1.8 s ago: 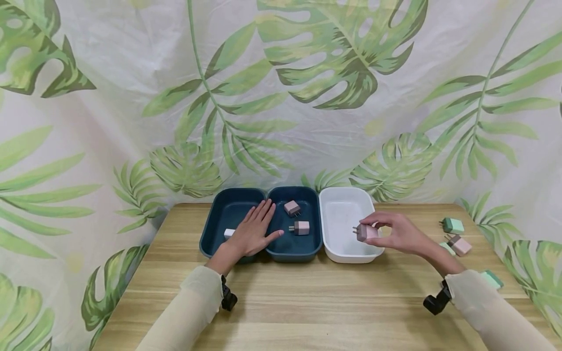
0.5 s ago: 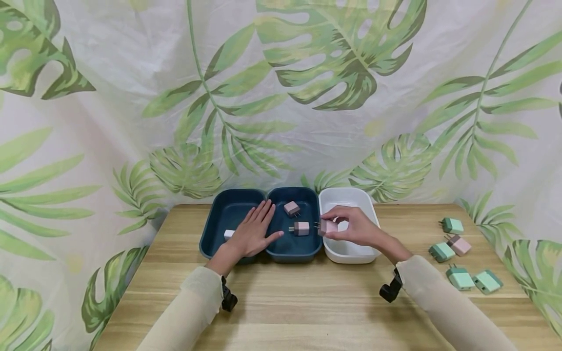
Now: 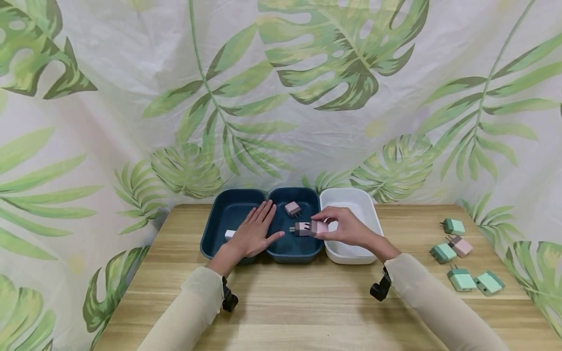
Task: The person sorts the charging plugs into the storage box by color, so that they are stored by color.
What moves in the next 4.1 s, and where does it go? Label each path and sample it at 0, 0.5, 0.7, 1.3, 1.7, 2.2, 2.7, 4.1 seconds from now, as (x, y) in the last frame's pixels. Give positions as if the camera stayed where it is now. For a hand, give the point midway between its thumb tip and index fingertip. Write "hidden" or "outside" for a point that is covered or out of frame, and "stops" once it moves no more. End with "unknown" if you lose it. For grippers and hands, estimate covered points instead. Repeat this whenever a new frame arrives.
pink charging plug: (319, 228) (313, 230) (313, 231) (301, 242) (286, 244) stops
right hand: (304, 226) (297, 229) (297, 230) (297, 231) (301, 229) (311, 231) (323, 232) (366, 233)

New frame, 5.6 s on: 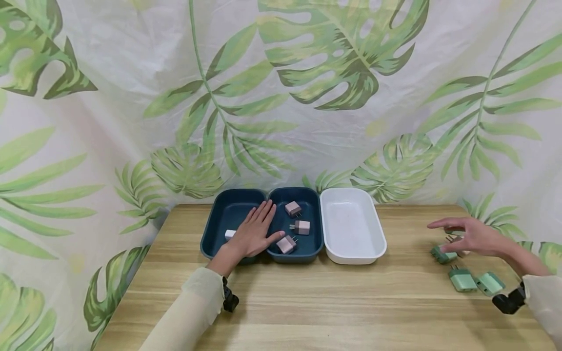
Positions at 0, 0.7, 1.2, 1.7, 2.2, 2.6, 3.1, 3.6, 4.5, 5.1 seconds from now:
pink charging plug: (462, 247) (462, 247) (462, 247) (462, 247) (462, 247) (463, 250) (463, 249) (466, 244) (456, 235) (439, 230)
right hand: (421, 237) (434, 241) (440, 245) (444, 246) (443, 247) (443, 248) (444, 246) (447, 243) (439, 233) (422, 229)

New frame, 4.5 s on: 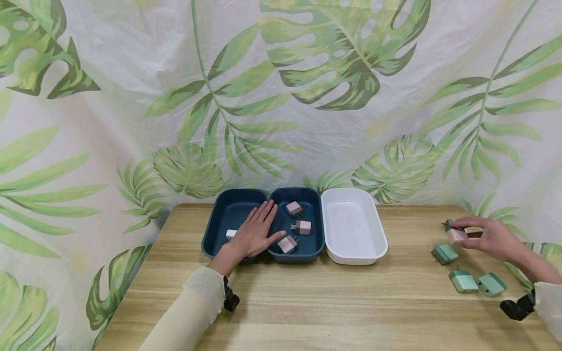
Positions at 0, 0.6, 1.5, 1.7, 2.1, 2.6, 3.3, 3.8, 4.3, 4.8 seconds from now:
pink charging plug: (458, 235) (440, 230) (410, 226) (402, 226) (388, 225) (373, 228) (351, 227) (337, 230) (324, 232) (317, 233)
right hand: (440, 234) (424, 230) (392, 226) (386, 226) (372, 225) (358, 227) (338, 227) (323, 230) (311, 231) (302, 231)

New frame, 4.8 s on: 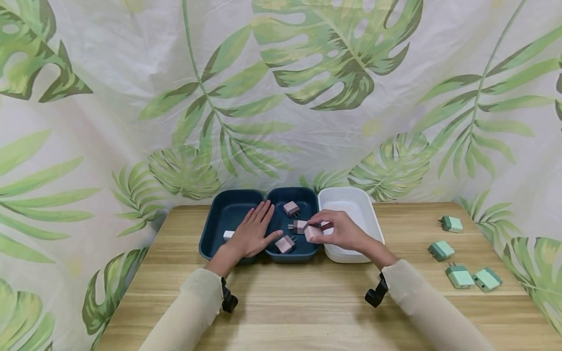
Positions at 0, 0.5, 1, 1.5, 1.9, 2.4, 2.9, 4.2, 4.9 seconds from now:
pink charging plug: (313, 233) (312, 236) (307, 242) (306, 245) (306, 245) (306, 245) (306, 245) hidden hidden
right hand: (299, 231) (296, 234) (296, 235) (300, 235) (314, 236) (337, 240) (358, 242) (417, 258) (434, 267)

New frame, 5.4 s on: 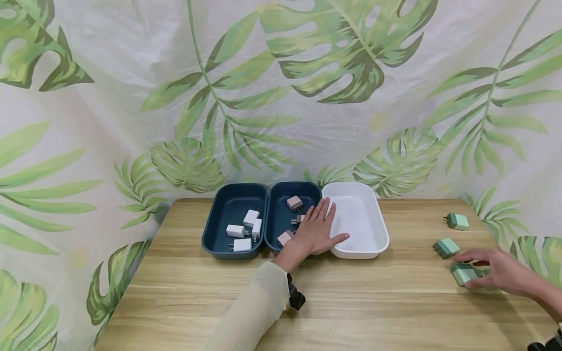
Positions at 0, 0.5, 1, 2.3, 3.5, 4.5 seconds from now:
green charging plug: (465, 274) (464, 274) (464, 275) (443, 256) (406, 230) (379, 214)
right hand: (444, 270) (445, 272) (444, 273) (426, 254) (390, 229) (364, 214)

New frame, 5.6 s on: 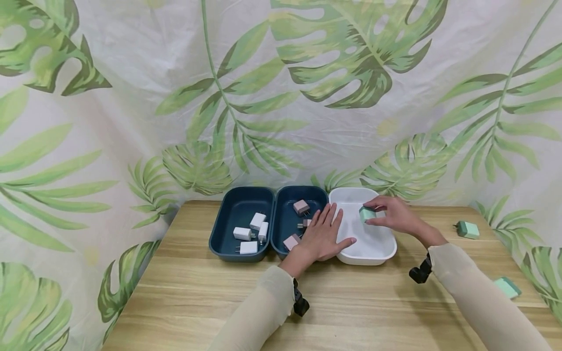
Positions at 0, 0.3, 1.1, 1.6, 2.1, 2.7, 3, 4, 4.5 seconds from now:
right hand: (353, 214) (351, 214) (355, 213) (364, 216) (380, 219) (398, 229) (411, 238) (435, 252) (437, 255)

